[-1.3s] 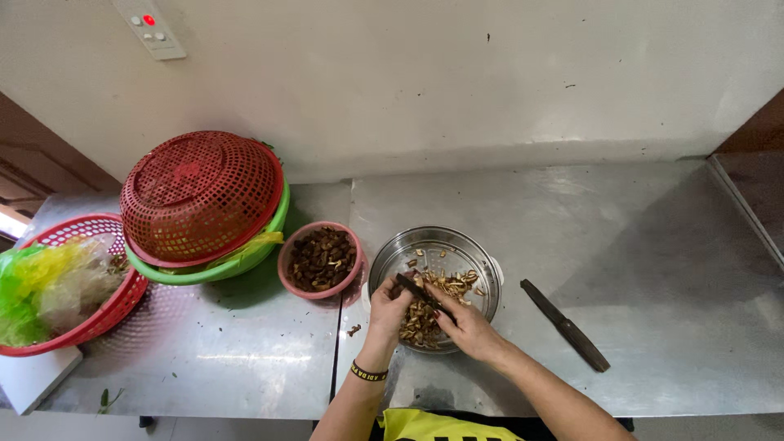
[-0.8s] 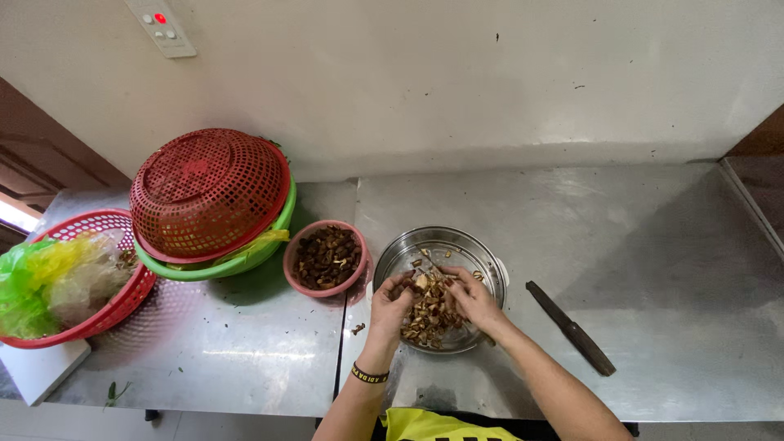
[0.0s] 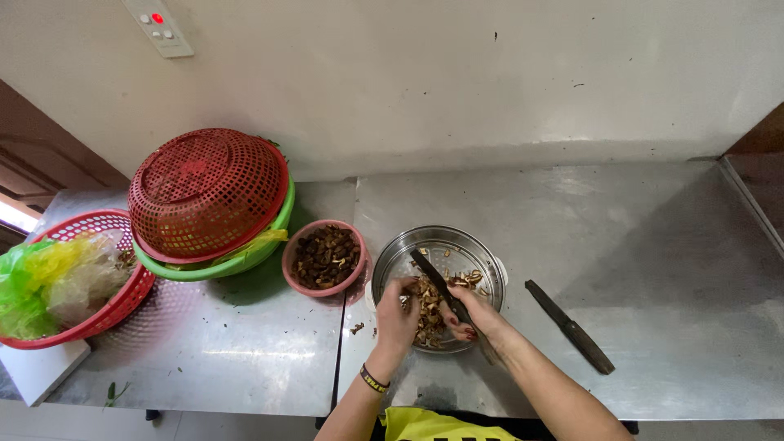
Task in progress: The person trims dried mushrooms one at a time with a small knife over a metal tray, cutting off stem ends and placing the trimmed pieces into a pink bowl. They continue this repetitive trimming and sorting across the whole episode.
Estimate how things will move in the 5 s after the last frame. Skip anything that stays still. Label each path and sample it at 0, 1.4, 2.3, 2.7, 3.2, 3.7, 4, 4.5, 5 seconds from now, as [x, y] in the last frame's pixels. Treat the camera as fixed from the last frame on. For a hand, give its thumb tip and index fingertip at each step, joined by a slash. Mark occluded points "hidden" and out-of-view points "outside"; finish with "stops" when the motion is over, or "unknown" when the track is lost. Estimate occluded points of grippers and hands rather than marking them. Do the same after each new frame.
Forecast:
small dark-bladed knife: [448, 295] [449, 293] [448, 290] [426, 298] [453, 282] [425, 291] [446, 289] [425, 294] [432, 304]
right hand: [452, 285]/[454, 315] [444, 285]/[438, 265] [449, 296]/[444, 270] [430, 310]/[423, 283] [449, 285]/[444, 264] [429, 298]/[420, 275] [447, 297]/[440, 271] [430, 305]/[421, 284] [439, 315]/[430, 282]

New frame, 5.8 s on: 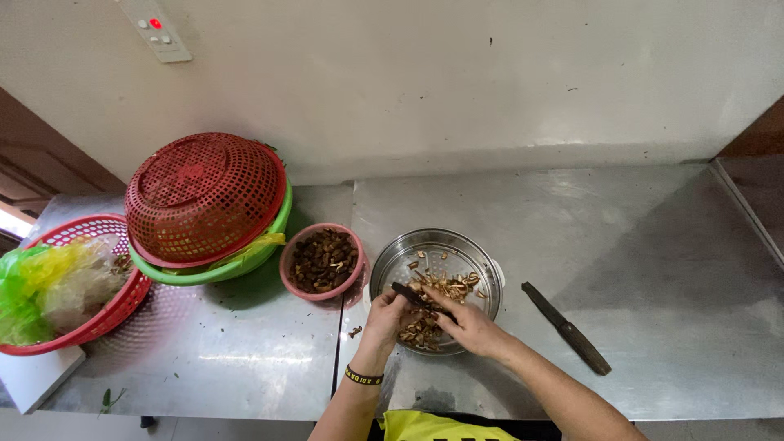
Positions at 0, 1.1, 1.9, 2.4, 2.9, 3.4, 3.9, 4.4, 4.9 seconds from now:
small dark-bladed knife: [429, 306] [421, 303] [422, 294] [417, 292] [456, 287] [425, 290] [456, 281] [424, 291] [456, 284]
left hand: [409, 289]/[416, 289] [413, 288]/[422, 288] [401, 275]/[410, 273] [407, 281]/[414, 278] [402, 284]/[410, 279] [417, 283]/[422, 277] [411, 284]/[418, 279] [416, 284]/[423, 279] [402, 280]/[409, 274]
right hand: [437, 317]/[426, 285] [428, 312]/[422, 288] [425, 302]/[417, 274] [419, 304]/[416, 275] [449, 286]/[445, 264] [429, 302]/[426, 279] [450, 281]/[448, 258] [427, 303]/[423, 279] [446, 285]/[442, 260]

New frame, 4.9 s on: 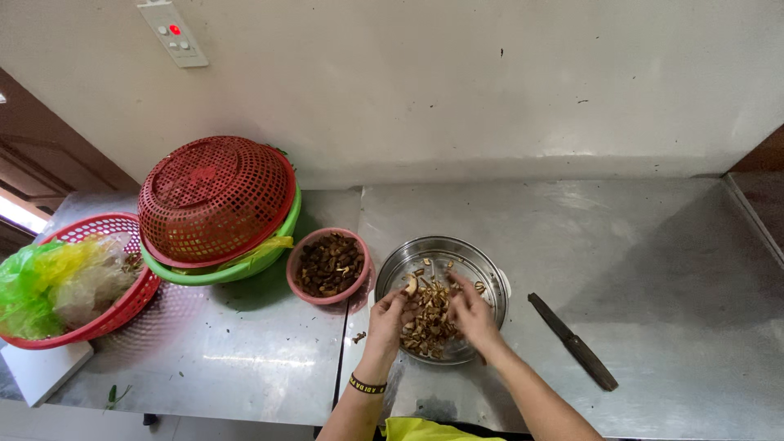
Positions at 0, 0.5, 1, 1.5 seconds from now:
small dark-bladed knife: [459, 295] [424, 300] [449, 298] [423, 297]
right hand: [449, 296]/[446, 270] [425, 309]/[422, 288] [446, 306]/[444, 278] [425, 304]/[421, 281]

